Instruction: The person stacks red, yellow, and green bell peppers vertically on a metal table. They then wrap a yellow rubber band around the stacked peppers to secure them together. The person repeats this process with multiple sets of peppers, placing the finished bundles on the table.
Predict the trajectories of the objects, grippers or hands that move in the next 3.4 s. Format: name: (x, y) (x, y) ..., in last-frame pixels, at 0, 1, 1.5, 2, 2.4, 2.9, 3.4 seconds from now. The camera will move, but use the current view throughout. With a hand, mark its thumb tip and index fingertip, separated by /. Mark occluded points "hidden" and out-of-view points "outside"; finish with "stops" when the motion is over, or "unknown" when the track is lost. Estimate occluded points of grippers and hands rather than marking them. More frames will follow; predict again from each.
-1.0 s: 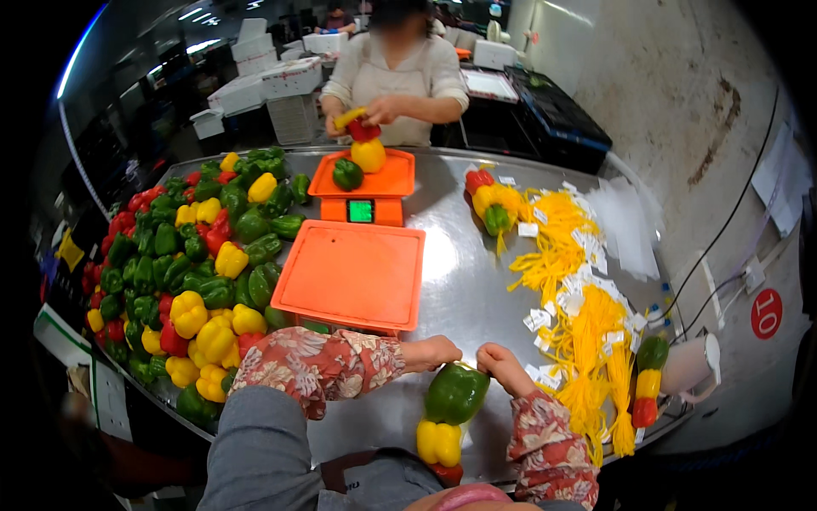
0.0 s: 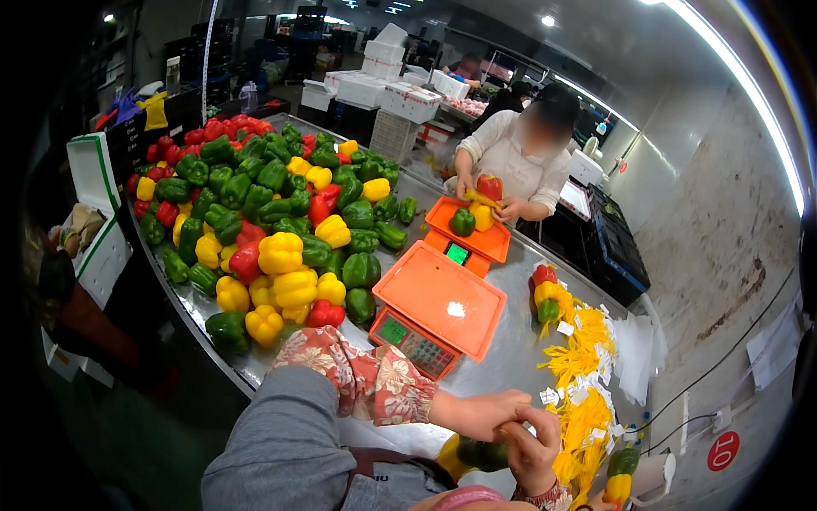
net bag of green, yellow and red bell peppers: (470, 455) (482, 454) (486, 458) (488, 449) (504, 448) (496, 452) (469, 440)
left hand: (511, 435)/(521, 426) (509, 431)/(503, 439) (508, 437)/(501, 442) (497, 429)/(486, 423) (524, 417)/(513, 423) (500, 428)/(493, 431) (487, 397)/(492, 407)
right hand: (511, 432)/(510, 429) (516, 447)/(519, 444) (516, 446)/(513, 442) (516, 453)/(518, 456) (540, 445)/(529, 447) (545, 446)/(535, 449) (508, 436)/(495, 423)

